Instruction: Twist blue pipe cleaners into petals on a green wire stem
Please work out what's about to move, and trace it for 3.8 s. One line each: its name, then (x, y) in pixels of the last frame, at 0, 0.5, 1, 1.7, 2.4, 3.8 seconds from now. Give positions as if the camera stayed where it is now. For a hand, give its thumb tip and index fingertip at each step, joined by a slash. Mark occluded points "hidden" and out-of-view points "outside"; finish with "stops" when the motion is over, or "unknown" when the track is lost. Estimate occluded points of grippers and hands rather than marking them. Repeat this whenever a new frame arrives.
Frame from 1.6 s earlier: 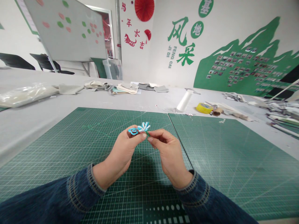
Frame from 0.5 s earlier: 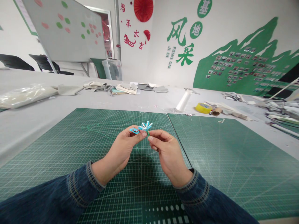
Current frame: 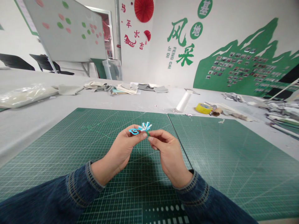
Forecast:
blue and white flower on green wire stem: (144, 129) (142, 130) (142, 131) (153, 126) (158, 124) (150, 128)
left hand: (148, 134)/(144, 133) (148, 135)/(146, 134) (149, 136)/(144, 137) (144, 141)/(145, 139) (154, 180)/(154, 180) (152, 136)/(150, 139)
right hand: (149, 138)/(150, 135) (147, 138)/(147, 136) (148, 136)/(148, 138) (158, 131)/(158, 132) (163, 130)/(163, 131) (156, 132)/(156, 134)

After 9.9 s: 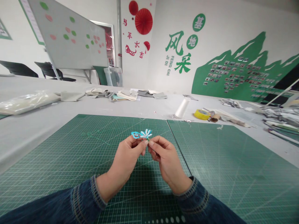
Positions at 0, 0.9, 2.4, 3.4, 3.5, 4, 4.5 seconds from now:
blue and white flower on green wire stem: (145, 136) (147, 135) (150, 133) (131, 158) (132, 156) (150, 132) (159, 128)
left hand: (148, 141)/(147, 144) (148, 145)/(148, 147) (150, 146)/(150, 148) (139, 141)/(138, 144) (140, 141)/(139, 143) (150, 147)/(149, 149) (151, 154)/(151, 143)
right hand: (149, 141)/(152, 148) (155, 141)/(154, 147) (156, 139)/(156, 143) (142, 155)/(139, 161) (143, 153)/(142, 158) (155, 139)/(154, 141) (162, 134)/(161, 135)

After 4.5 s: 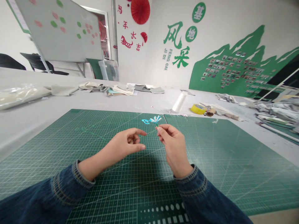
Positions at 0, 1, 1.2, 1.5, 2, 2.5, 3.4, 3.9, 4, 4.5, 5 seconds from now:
blue and white flower on green wire stem: (155, 121) (167, 119) (167, 119) (162, 120) (154, 122) (151, 124) (126, 152) (148, 123) (148, 124) (136, 134) (131, 147)
left hand: (146, 147)/(146, 136) (135, 140)/(134, 148) (134, 141)/(133, 148) (133, 137)/(132, 144) (124, 126)/(129, 121) (147, 139)/(146, 143) (133, 137)/(134, 141) (146, 137)/(148, 139) (145, 138)/(148, 140) (136, 141)/(136, 143) (137, 140)/(138, 144)
right hand: (157, 127)/(157, 128) (168, 124)/(167, 126) (167, 124)/(166, 127) (162, 126)/(164, 130) (156, 128)/(156, 133) (155, 130)/(154, 134) (138, 147)/(137, 152) (152, 131)/(152, 132) (153, 131)/(152, 131) (147, 140)/(143, 144) (142, 145)/(141, 150)

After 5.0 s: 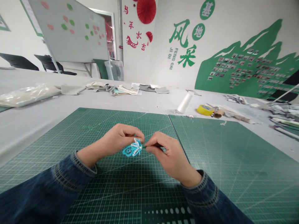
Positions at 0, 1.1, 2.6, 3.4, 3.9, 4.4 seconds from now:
blue and white flower on green wire stem: (137, 147) (145, 132) (135, 150) (151, 128) (143, 134) (137, 150)
left hand: (142, 140)/(143, 145) (144, 141)/(146, 142) (138, 136)/(138, 143) (150, 142)/(151, 147) (141, 139)/(143, 143) (141, 142)/(142, 147)
right hand: (148, 146)/(147, 151) (154, 137)/(150, 141) (145, 147)/(143, 151) (154, 135)/(156, 137) (152, 140)/(150, 145) (146, 149)/(147, 149)

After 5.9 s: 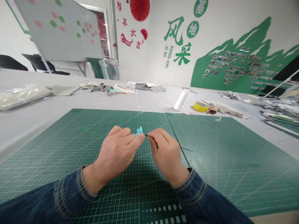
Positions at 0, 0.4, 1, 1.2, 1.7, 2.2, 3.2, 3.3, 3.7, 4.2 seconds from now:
blue and white flower on green wire stem: (141, 132) (134, 150) (144, 129) (143, 130) (138, 147) (145, 128) (141, 132) (144, 128) (141, 132) (131, 151)
left hand: (138, 139)/(142, 138) (135, 139)/(137, 144) (146, 141)/(146, 147) (146, 141)/(149, 145) (136, 140)/(134, 147) (142, 140)/(141, 145) (140, 140)/(140, 146) (144, 142)/(144, 148) (140, 140)/(142, 146) (136, 137)/(137, 142)
right hand: (151, 137)/(147, 140) (144, 146)/(142, 152) (149, 136)/(150, 138) (152, 136)/(152, 139) (146, 143)/(145, 149) (149, 135)/(152, 136) (146, 138)/(149, 139) (148, 135)/(151, 137) (151, 136)/(149, 143) (143, 146)/(141, 152)

